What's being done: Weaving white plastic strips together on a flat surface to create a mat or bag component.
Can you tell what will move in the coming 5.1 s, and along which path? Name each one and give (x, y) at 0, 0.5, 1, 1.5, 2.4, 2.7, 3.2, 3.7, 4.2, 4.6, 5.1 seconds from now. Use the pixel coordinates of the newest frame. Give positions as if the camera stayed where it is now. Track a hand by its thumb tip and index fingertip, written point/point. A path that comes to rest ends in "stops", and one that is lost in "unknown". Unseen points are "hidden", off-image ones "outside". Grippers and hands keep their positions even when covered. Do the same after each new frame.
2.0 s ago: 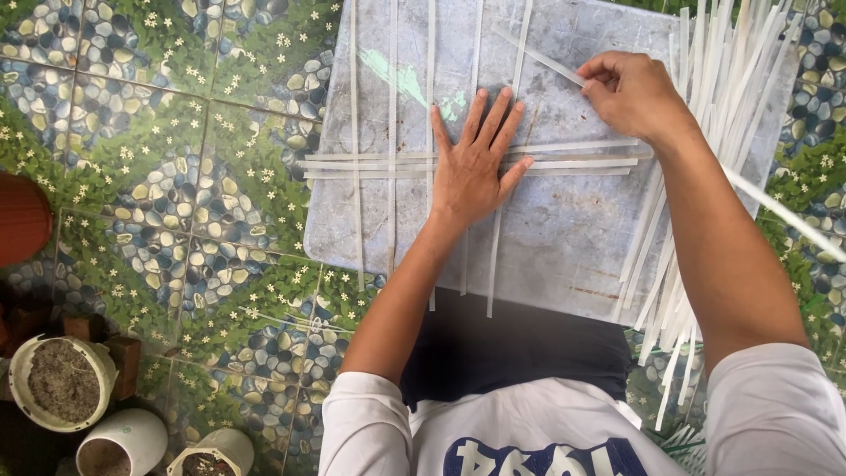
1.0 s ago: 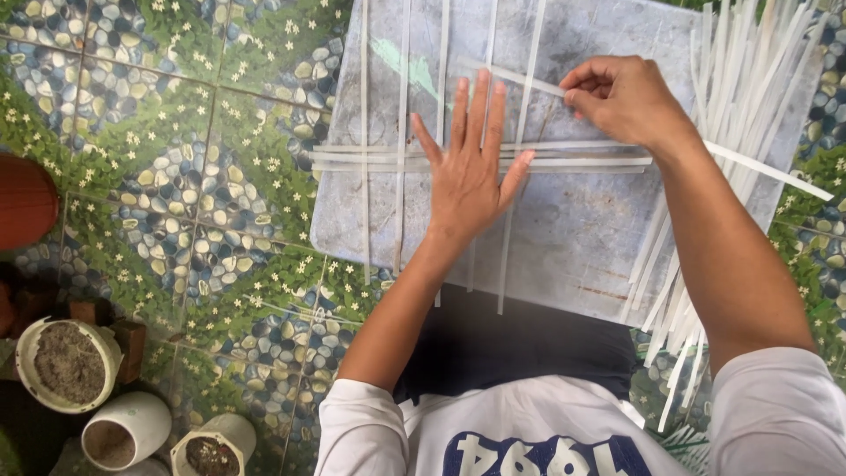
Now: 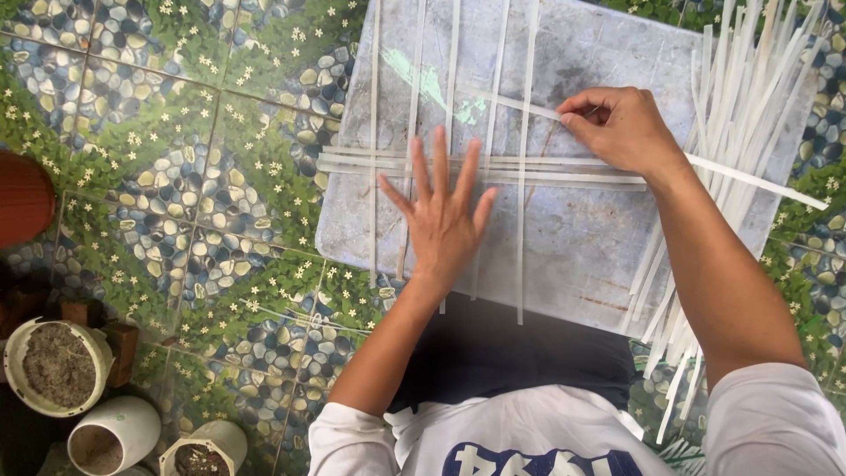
left hand: (499, 186)/(477, 139) (562, 188)/(528, 129) (558, 186)/(532, 126) (558, 185)/(535, 127) (508, 159)/(449, 107) (464, 179)/(416, 138) (463, 179)/(431, 136) (515, 192)/(487, 139) (516, 193)/(487, 143) (500, 188)/(489, 144) (507, 188)/(487, 143)
right hand: (568, 123)/(561, 114) (572, 126)/(568, 117) (566, 121)/(559, 113) (571, 115)/(567, 104) (554, 119)/(548, 106) (551, 119)/(544, 106) (550, 124)/(543, 106) (540, 124)/(540, 110) (542, 131)/(539, 121) (541, 145)/(539, 117) (570, 144)/(565, 129)

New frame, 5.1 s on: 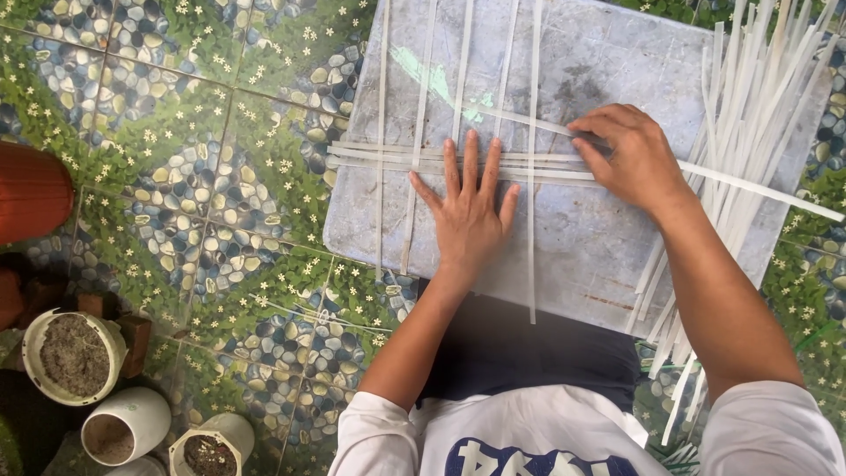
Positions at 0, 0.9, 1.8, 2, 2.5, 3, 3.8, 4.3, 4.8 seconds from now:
long white plastic strip: (657, 157) (645, 154) (632, 145) (634, 142) (629, 134) (617, 127) (603, 118) (578, 102) (577, 105)
left hand: (516, 185)/(497, 141) (521, 186)/(499, 139) (522, 185)/(494, 138) (519, 186)/(491, 146) (467, 177)/(411, 146) (461, 178)/(423, 140) stops
right hand: (580, 144)/(575, 128) (575, 138)/(567, 125) (491, 117)/(485, 102) (453, 110)/(451, 97) (458, 107)/(458, 106) (453, 107)/(455, 108) (432, 108)/(436, 108) (405, 108)/(403, 109) (398, 103)/(398, 103)

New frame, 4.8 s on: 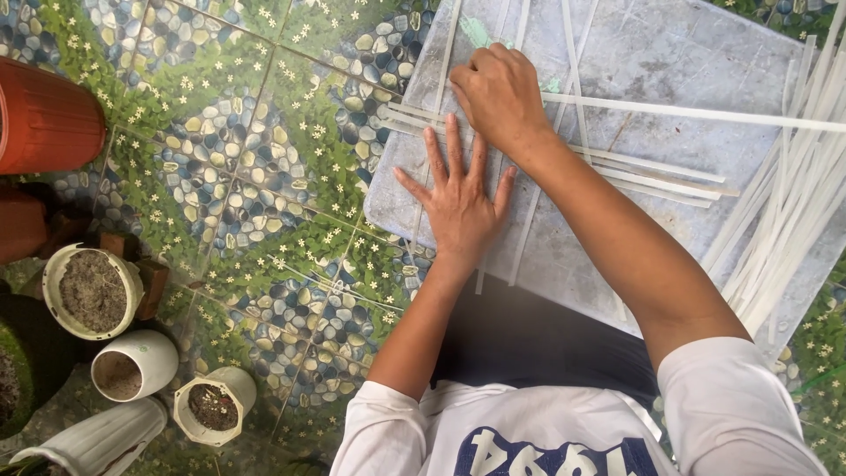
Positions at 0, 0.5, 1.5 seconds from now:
long white plastic strip: (657, 110) (646, 115) (624, 128)
right hand: (460, 80)/(460, 80) (486, 91)/(483, 78) (482, 95)/(478, 83)

